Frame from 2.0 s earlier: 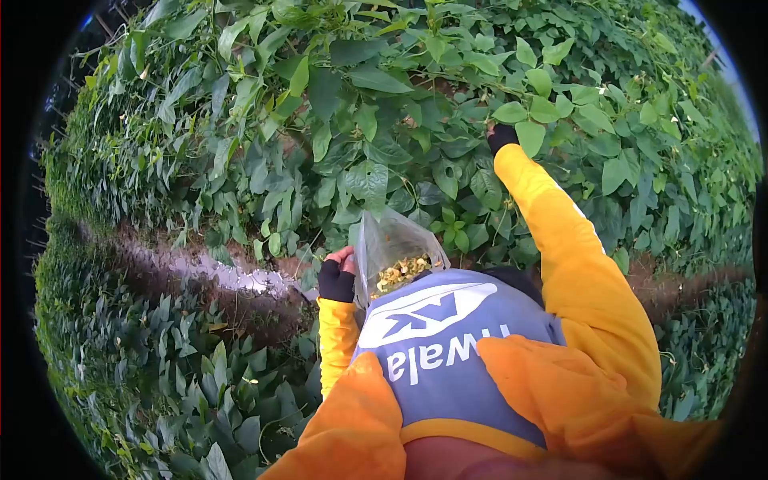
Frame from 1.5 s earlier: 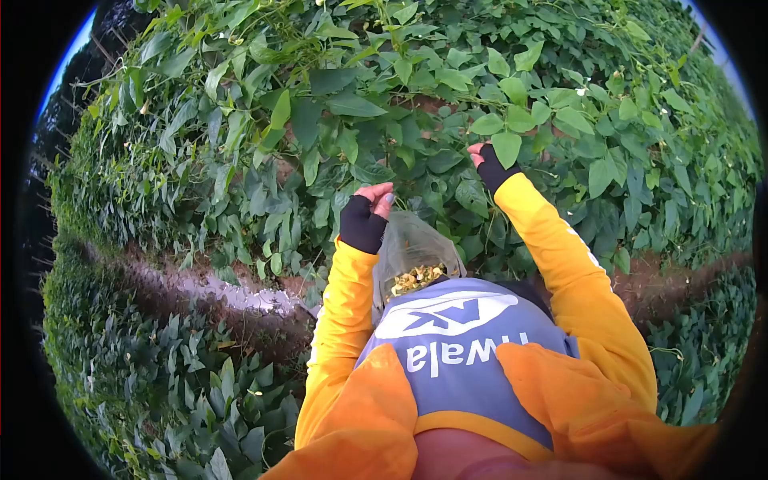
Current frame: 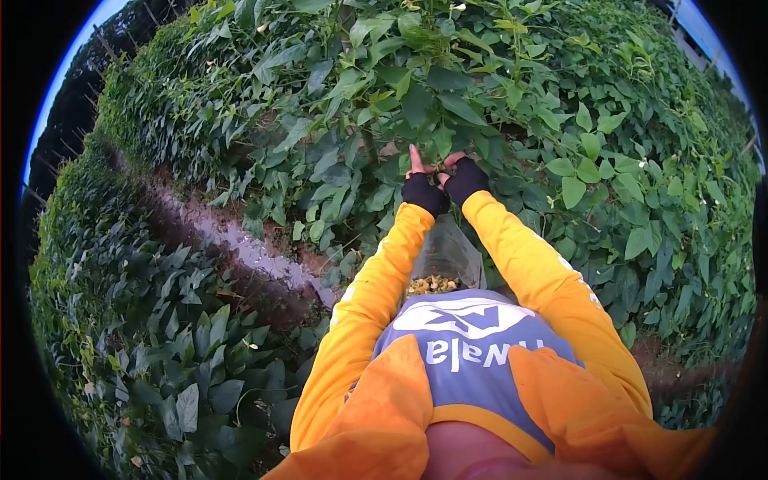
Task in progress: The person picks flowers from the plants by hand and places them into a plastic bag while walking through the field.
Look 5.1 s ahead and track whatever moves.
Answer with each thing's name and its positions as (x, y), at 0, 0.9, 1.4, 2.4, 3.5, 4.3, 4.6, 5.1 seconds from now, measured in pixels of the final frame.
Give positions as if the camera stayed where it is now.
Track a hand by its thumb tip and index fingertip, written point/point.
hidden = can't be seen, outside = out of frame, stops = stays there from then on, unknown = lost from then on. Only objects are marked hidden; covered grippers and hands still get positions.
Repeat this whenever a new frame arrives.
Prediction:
left hand: (442, 186)/(407, 147) (438, 199)/(428, 159) (412, 191)/(410, 171) (271, 265)/(261, 257) (234, 298)/(225, 294) (216, 198)/(214, 190) (220, 174)/(220, 165) (213, 172)/(214, 164)
right hand: (442, 175)/(448, 165) (449, 160)/(452, 148) (476, 149)/(477, 142) (453, 214)/(450, 209) (347, 214)/(339, 206) (344, 101)/(350, 96) (322, 96)/(333, 86) (333, 110)/(335, 97)

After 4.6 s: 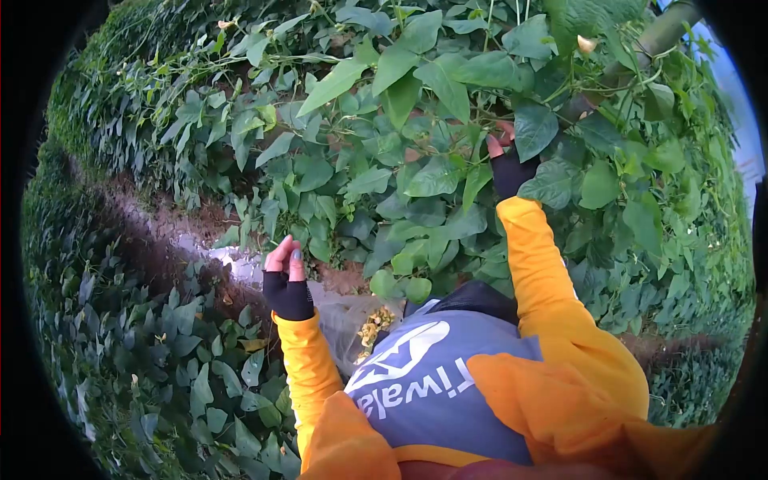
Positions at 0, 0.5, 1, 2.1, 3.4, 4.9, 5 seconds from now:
left hand: (294, 256)/(288, 239) (280, 254)/(275, 237) (434, 217)/(433, 183) (431, 186)/(436, 172) (431, 186)/(435, 172) (580, 168)/(591, 143) (590, 150)/(593, 131)
right hand: (489, 139)/(500, 123) (488, 155)/(494, 138) (467, 172)/(477, 150) (477, 175)/(474, 160) (485, 153)/(483, 148) (576, 147)/(582, 147) (554, 171)/(563, 166)

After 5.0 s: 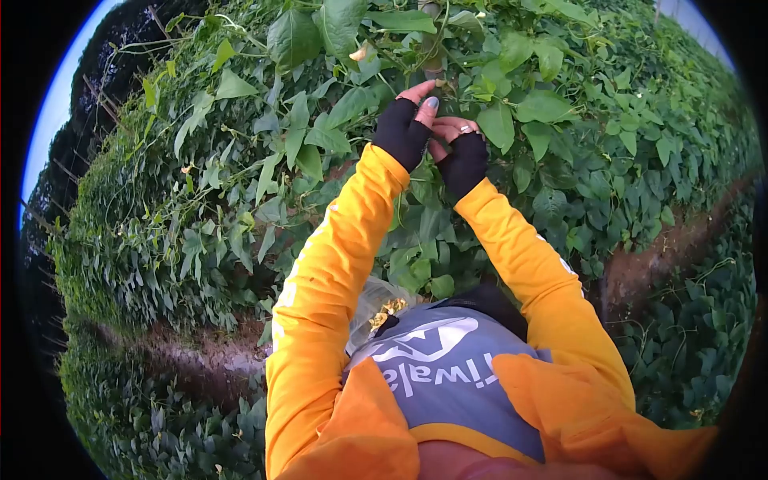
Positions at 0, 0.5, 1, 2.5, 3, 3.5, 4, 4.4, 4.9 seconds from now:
left hand: (431, 103)/(432, 89) (436, 101)/(434, 89) (446, 93)/(439, 84) (424, 205)/(430, 194) (384, 322)/(378, 319) (385, 323)/(384, 319) (382, 319)/(380, 314) (347, 285)/(348, 280) (315, 209)/(315, 204)
right hand: (433, 137)/(434, 129) (450, 90)/(454, 81) (462, 100)/(463, 95) (466, 118)/(466, 102) (486, 49)/(488, 49) (470, 27)/(468, 28) (490, 27)/(493, 5) (388, 222)/(373, 208) (369, 323)/(364, 315)

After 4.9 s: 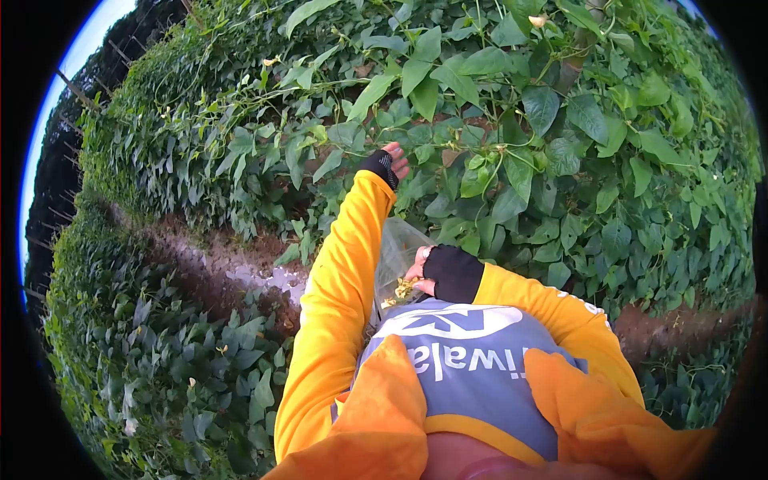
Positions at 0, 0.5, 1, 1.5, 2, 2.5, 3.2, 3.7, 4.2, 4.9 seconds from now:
cream bean flower: (538, 20) (538, 20) (538, 20) (538, 20) (520, 19) (524, 22) hidden hidden hidden hidden
left hand: (397, 148)/(396, 142) (384, 120)/(385, 119) (356, 163)/(355, 161) (381, 203)/(355, 186) (409, 177)/(402, 151) (393, 195)/(389, 169) (232, 346)/(214, 331) (241, 315)/(231, 301) (267, 122)/(267, 112) (271, 57)/(268, 55)
right hand: (423, 283)/(420, 274) (466, 258)/(458, 252) (458, 220)/(453, 214) (456, 149)/(452, 138) (549, 29)/(541, 25) (542, 17)/(530, 14) (355, 321)/(349, 322) (383, 302)/(370, 299) (418, 259)/(410, 249) (432, 265)/(428, 253)

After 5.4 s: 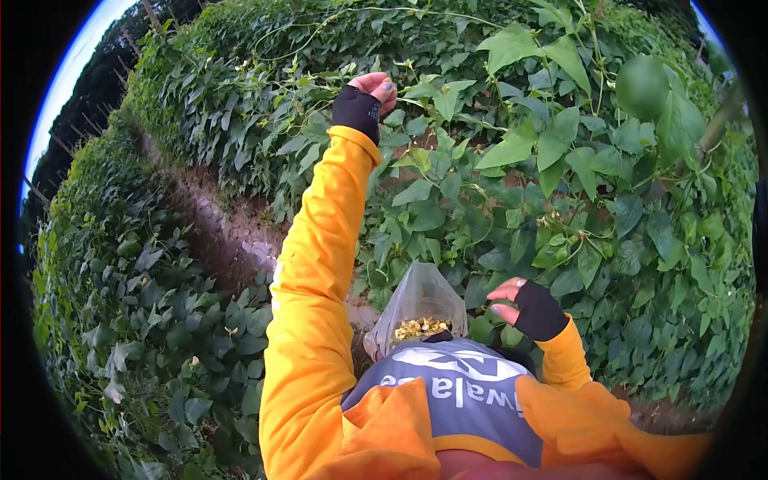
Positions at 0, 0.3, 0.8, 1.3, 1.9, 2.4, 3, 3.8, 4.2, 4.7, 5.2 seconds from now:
left hand: (391, 87)/(386, 80) (428, 299)/(437, 294) (413, 333)/(414, 325) (415, 328)/(420, 318) (424, 332)/(428, 321) (453, 140)/(458, 129) (472, 161)/(469, 148) (330, 309)/(335, 300) (308, 311)/(312, 302) (312, 302)/(314, 294) (304, 296)/(306, 287)
right hand: (500, 307)/(497, 295) (517, 157)/(511, 141) (481, 77)/(503, 72) (493, 80)/(503, 80) (490, 101)/(497, 92) (482, 126)/(489, 115) (501, 137)/(496, 113) (391, 127)/(390, 131) (399, 132)/(401, 134) (397, 129)/(401, 129) (399, 120)/(402, 118)

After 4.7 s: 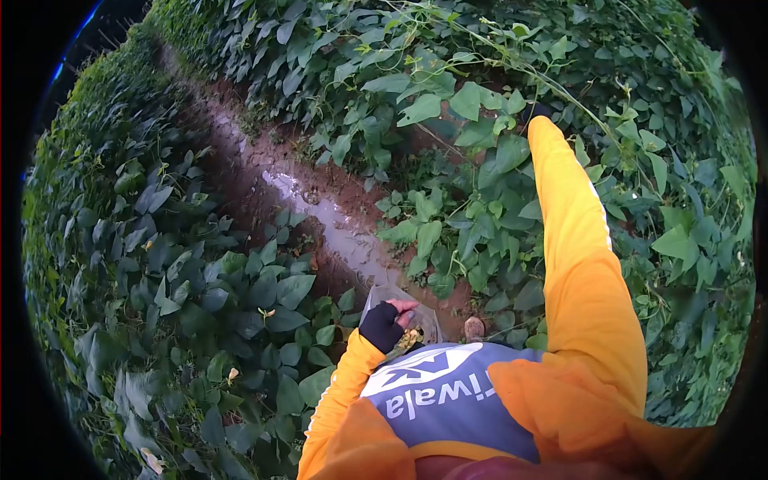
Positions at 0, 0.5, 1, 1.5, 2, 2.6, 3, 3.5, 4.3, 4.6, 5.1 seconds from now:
left hand: (410, 316)/(414, 305) (404, 311)/(408, 299) (335, 265)/(337, 256) (301, 256)/(302, 246) (267, 248)/(268, 241) (282, 156)/(284, 153) (280, 134)/(282, 131) (277, 113)/(282, 111) (320, 113)/(322, 111) (293, 115)/(297, 115) (258, 169)/(264, 169)
right hand: (516, 109)/(518, 109) (549, 115)/(548, 112) (414, 303)/(405, 296) (400, 223)/(394, 204) (406, 67)/(414, 59) (415, 41)/(416, 38) (421, 58)/(423, 54) (287, 111)/(286, 108) (299, 90)/(300, 88) (314, 87)/(316, 84) (336, 100)/(336, 97)

